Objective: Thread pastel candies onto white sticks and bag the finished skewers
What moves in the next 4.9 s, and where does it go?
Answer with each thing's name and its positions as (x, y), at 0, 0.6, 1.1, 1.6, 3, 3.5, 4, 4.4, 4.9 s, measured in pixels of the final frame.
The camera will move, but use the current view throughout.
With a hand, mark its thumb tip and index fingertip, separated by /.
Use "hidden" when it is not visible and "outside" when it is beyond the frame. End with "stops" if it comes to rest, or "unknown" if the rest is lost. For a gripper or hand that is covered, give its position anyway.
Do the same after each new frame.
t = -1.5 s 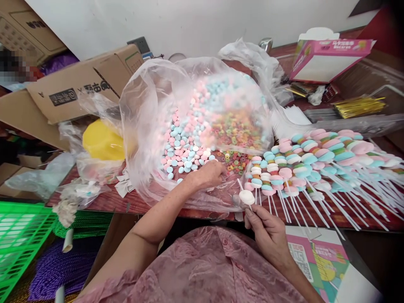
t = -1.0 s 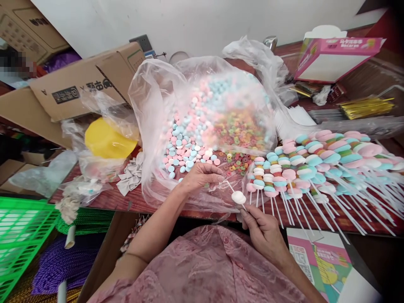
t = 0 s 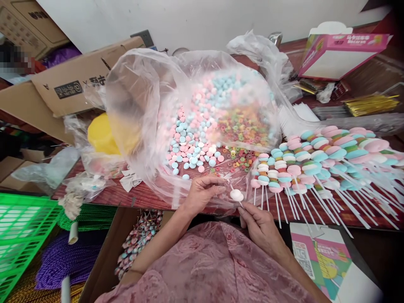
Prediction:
white stick with white candy: (237, 195) (233, 198) (233, 198) (243, 197) (245, 196) (235, 201) (232, 197) stops
pink candy disc: hidden hidden hidden hidden (202, 168) (204, 172) (214, 174) (217, 174) (222, 177)
left hand: (227, 190)/(225, 183) (221, 184)/(222, 180) (227, 191)/(227, 183) (242, 195)/(241, 202) (200, 167)/(201, 172) (204, 173)/(207, 171) (216, 177)/(213, 167) (220, 180)/(216, 169) (220, 184)/(227, 180)
right hand: (238, 208)/(240, 223) (239, 211)/(232, 214) (240, 211)/(230, 208) (241, 206)/(239, 218) (244, 209)/(245, 223) (237, 212)/(239, 226) (235, 208)/(235, 221) (237, 207)/(236, 218) (238, 207)/(229, 205)

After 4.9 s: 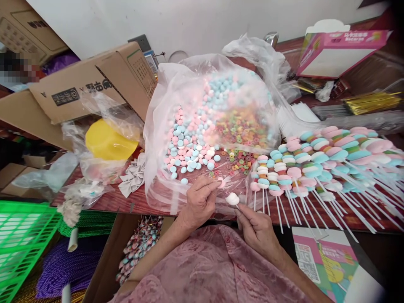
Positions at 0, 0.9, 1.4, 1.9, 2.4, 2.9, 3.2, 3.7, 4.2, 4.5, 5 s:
white stick with white candy: (232, 199) (237, 201) (267, 193) (254, 199) (253, 200) (235, 200) (232, 202) (231, 204) (232, 203) (232, 203) (231, 200)
pink candy disc: (220, 182) (231, 191) (265, 178) (249, 186) (247, 187) (227, 189) (224, 192) (223, 194) stops
yellow gummy ring: hidden hidden hidden hidden (229, 159) (221, 181) (217, 186) (214, 188) (216, 189) (218, 190) (227, 188)
left hand: (218, 189)/(225, 184) (229, 198)/(238, 190) (228, 154)/(230, 155) (226, 168)/(228, 171) (230, 164)/(229, 165) (220, 184)/(219, 182) (217, 192)/(218, 186) (214, 187)/(211, 177) (212, 189)/(207, 177) (217, 192)/(210, 180) (220, 187)/(221, 183)
right hand: (237, 212)/(228, 210) (239, 211)/(233, 218) (260, 205)/(258, 221) (253, 210)/(251, 223) (252, 212)/(250, 223) (238, 210)/(236, 221) (236, 211)/(235, 224) (235, 213)/(235, 225) (237, 213)/(228, 211) (236, 213)/(227, 213) (238, 211)/(228, 200)

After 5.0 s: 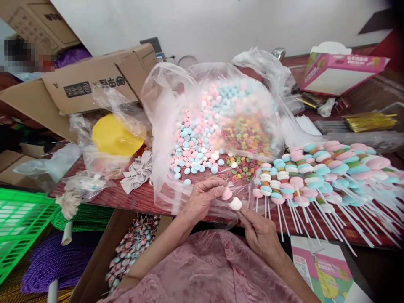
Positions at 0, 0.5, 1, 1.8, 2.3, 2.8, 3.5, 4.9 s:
white stick with white candy: (235, 204) (242, 210) (255, 202) (243, 203) (235, 206) (234, 208) (231, 208) (229, 202)
pink candy disc: (227, 194) (237, 201) (250, 192) (235, 194) (227, 197) (226, 199) (223, 199) (222, 193)
yellow gummy ring: (233, 191) (241, 190) (248, 189) (233, 191) (223, 195) (222, 196) (220, 196) (219, 189)
blue candy disc: hidden hidden hidden (216, 172) (210, 180) (206, 182) (208, 186) (212, 183)
left hand: (228, 190)/(227, 185) (238, 199)/(239, 197) (217, 166)/(212, 166) (216, 173)/(219, 165) (213, 184)/(210, 176) (210, 188)/(204, 176) (210, 193)/(208, 183) (209, 188)/(207, 171)
right hand: (242, 215)/(232, 204) (248, 225)/(240, 218) (255, 212)/(252, 221) (248, 212)/(240, 210) (242, 214)/(233, 210) (239, 217)/(231, 210) (237, 216)/(229, 213) (235, 209)/(225, 203)

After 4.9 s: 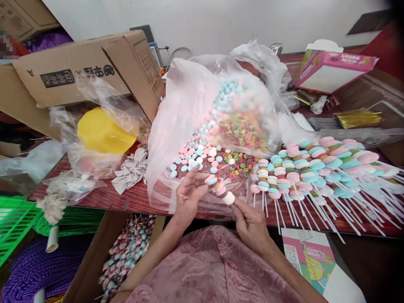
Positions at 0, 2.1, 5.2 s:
large clear plastic bag of candies: (213, 135) (213, 135) (218, 125)
crumpled grey cloth: (130, 171) (130, 171) (138, 168)
left hand: (209, 185)/(205, 168) (161, 196)/(143, 175) (124, 145)/(127, 145)
right hand: (234, 206)/(224, 200) (282, 192)/(273, 172) (236, 115)/(232, 116)

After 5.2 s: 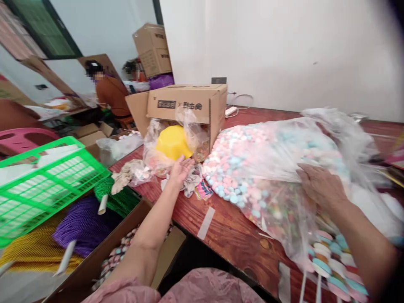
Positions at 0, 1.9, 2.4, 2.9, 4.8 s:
crumpled grey cloth: (188, 178) (291, 157) stops
stack of printed clear wrappers: (204, 189) (204, 189) (204, 189) (200, 188) (270, 247)
left hand: (186, 157)/(189, 158) (219, 206)/(222, 208) (195, 186)/(206, 185) (197, 188)/(203, 186) (239, 225)/(235, 231)

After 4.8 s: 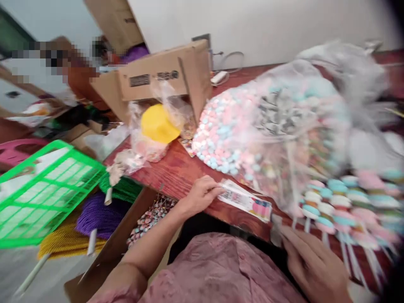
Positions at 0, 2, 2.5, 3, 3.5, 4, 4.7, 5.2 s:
stack of printed clear wrappers: (246, 200) (254, 199) (259, 199) (253, 200) (254, 201) (257, 204) (256, 204) (260, 207)
finished pastel candy skewer: hidden outside outside (310, 215) (302, 203) (298, 206) (299, 212) (290, 207)
left hand: (229, 190)/(227, 197) (244, 194)/(241, 198) (241, 191)/(241, 193) (243, 191)/(236, 194) (247, 193)/(239, 195) (250, 195)/(240, 197) (251, 196)/(244, 197) (253, 198)/(249, 199)
right hand: (291, 242)/(280, 232) outside unknown

